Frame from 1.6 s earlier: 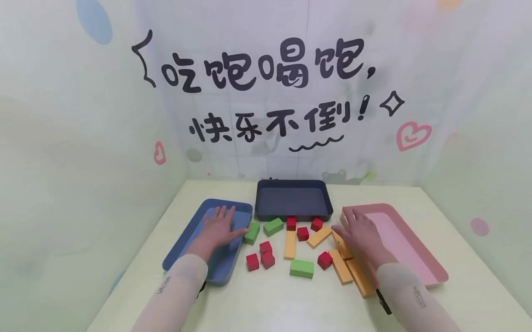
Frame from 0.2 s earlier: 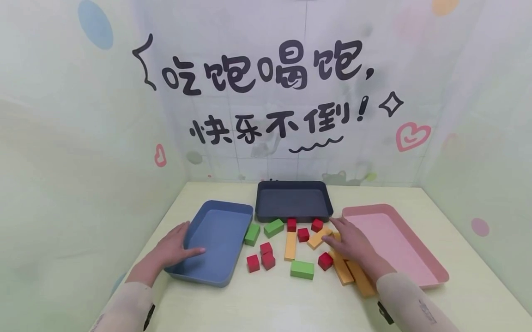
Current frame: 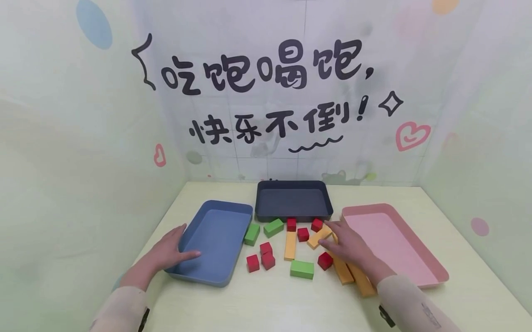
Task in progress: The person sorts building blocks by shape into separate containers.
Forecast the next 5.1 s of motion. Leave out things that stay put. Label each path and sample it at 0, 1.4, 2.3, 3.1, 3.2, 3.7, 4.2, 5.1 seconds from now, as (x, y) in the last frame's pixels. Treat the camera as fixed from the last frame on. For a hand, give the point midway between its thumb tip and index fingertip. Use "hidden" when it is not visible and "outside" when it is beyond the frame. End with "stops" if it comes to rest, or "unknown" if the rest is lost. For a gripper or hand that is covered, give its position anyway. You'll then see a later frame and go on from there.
green rectangular block: (302, 269) (302, 270) (302, 261) (266, 244) (260, 244) (232, 242) (215, 246) (206, 251)
left hand: (184, 238) (175, 255) stops
right hand: (314, 231) (296, 269) (297, 260) (260, 244) (254, 244) (228, 242) (210, 244) (202, 245)

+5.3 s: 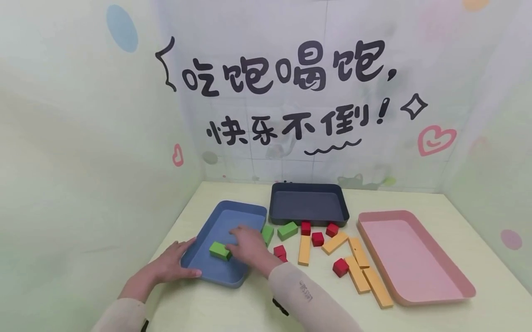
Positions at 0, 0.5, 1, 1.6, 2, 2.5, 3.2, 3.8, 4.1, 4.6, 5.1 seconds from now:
green rectangular block: (288, 231) (288, 231) (287, 231) (286, 233) (286, 235) (285, 237) (283, 238) (286, 237) (286, 232) (280, 224) (261, 224)
right hand: (221, 238) (251, 224) (280, 225) (279, 231) (279, 233) (280, 236) (277, 238) (280, 234) (280, 231) (275, 224) (256, 223)

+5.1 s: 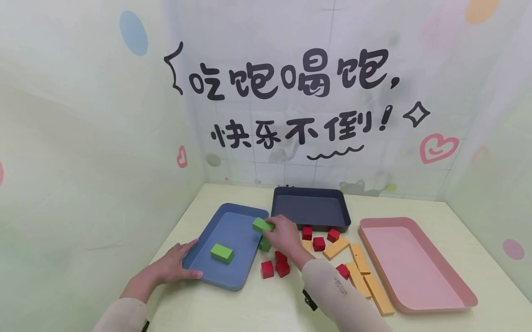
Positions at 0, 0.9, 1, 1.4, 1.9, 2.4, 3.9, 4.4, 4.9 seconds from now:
green rectangular block: (263, 226) (234, 234) (232, 236) (227, 242) stops
green rectangular block: (265, 243) (265, 243) (265, 243) (265, 243) (265, 243) (265, 243) (277, 244) (279, 239) (274, 226)
right hand: (258, 225) (231, 234) (229, 235) (224, 236) (253, 220) (266, 230) (272, 241) (274, 236) (269, 226)

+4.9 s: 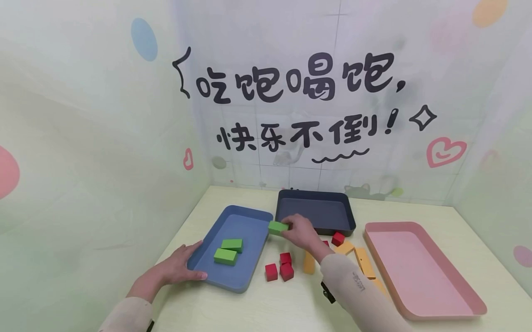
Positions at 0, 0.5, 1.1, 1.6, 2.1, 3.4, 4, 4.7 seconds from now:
green rectangular block: (278, 228) (262, 225) (250, 228) (242, 235) (244, 234) (244, 234) hidden hidden
right hand: (274, 228) (258, 224) (247, 227) (239, 227) (248, 224) (302, 220) (319, 229) (315, 239)

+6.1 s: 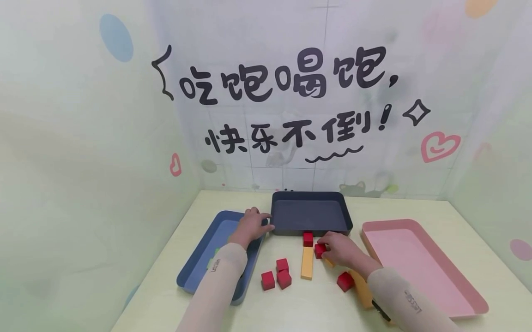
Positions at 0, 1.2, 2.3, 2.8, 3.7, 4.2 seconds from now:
red cube: (320, 250) (314, 218) (292, 214) (288, 219) stops
right hand: (311, 250) (305, 217) (283, 215) (281, 213) (291, 215) (285, 231)

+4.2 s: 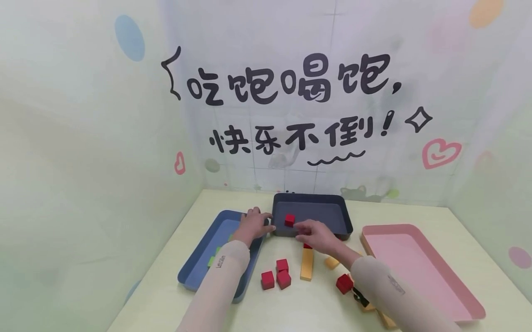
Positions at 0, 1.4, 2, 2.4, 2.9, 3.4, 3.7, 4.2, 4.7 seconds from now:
red cube: (282, 265) (282, 265) (281, 264) (280, 264) (281, 262) (283, 252) (286, 241) (303, 219) (311, 214)
right hand: (287, 232) (276, 262) (274, 261) (272, 261) (273, 258) (275, 249) (279, 239) (295, 217) (305, 211)

